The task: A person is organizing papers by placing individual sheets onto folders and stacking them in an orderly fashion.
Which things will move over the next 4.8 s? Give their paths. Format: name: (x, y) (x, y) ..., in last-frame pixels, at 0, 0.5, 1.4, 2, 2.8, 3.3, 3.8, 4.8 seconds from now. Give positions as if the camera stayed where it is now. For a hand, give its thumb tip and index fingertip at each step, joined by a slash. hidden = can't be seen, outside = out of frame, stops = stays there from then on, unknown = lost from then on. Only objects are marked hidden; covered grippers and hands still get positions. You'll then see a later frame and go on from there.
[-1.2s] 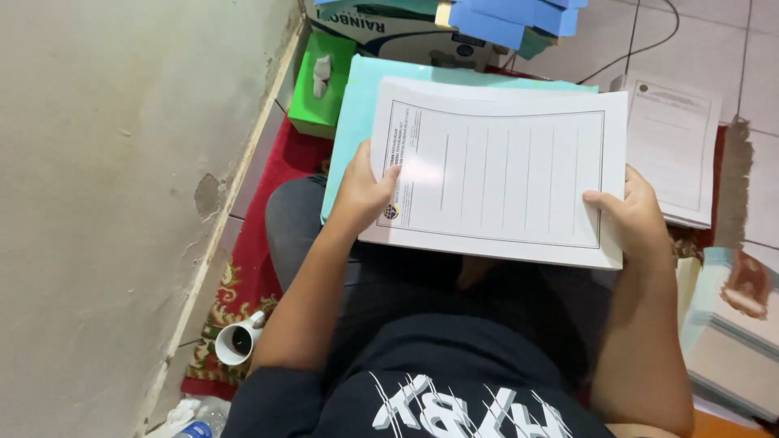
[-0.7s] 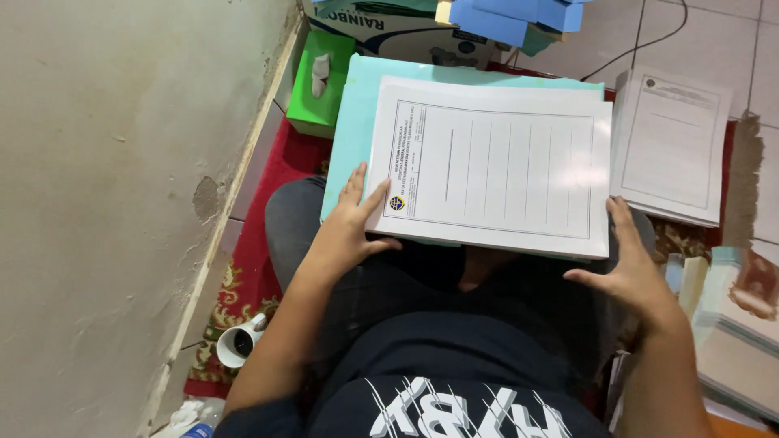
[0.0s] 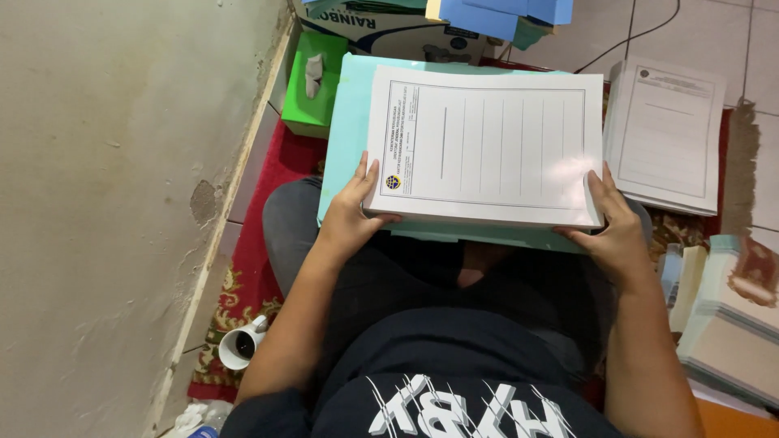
stack of white printed forms: (666, 135) (666, 135) (666, 135) (682, 127) (762, 109) outside (494, 165) (534, 97)
left hand: (398, 222)/(376, 161) (339, 120)/(373, 115) (504, 152)/(506, 123) (500, 152)/(501, 125) (495, 152)/(499, 123) (477, 119)/(502, 124) (368, 139)/(359, 101) (386, 105)/(330, 37)
right hand: (562, 236)/(593, 174) (653, 146)/(594, 126) (671, 188)/(654, 192) (660, 181)/(644, 198) (741, 154)/(745, 147) (758, 244)/(750, 265) (617, 232)/(628, 201) (660, 128)/(723, 71)

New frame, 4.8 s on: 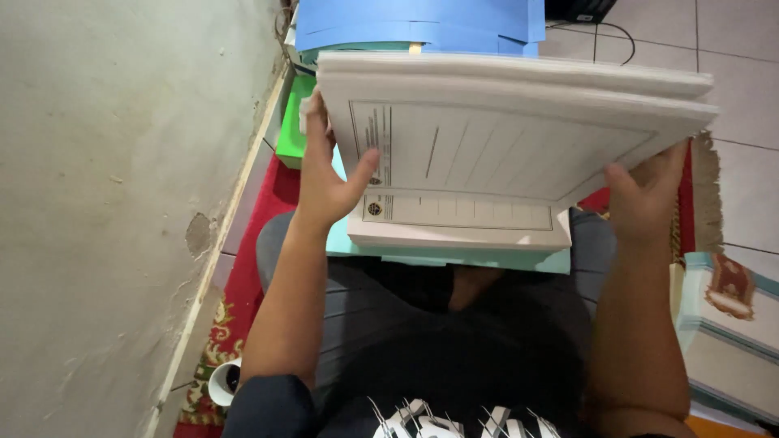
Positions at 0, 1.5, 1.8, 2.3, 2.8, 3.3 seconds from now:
stack of white printed forms: (499, 136) (505, 153) (506, 131) (473, 167) (469, 170) (467, 172)
left hand: (366, 146)/(315, 89) (374, 185)/(353, 156) (382, 158)/(361, 128) (380, 180)/(363, 173) (316, 168)/(316, 159) (350, 161)/(375, 161)
right hand: (614, 160)/(659, 111) (574, 199)/(591, 189) (605, 155)/(643, 139) (546, 183)/(548, 170) (623, 193)/(607, 201) (578, 215)/(556, 201)

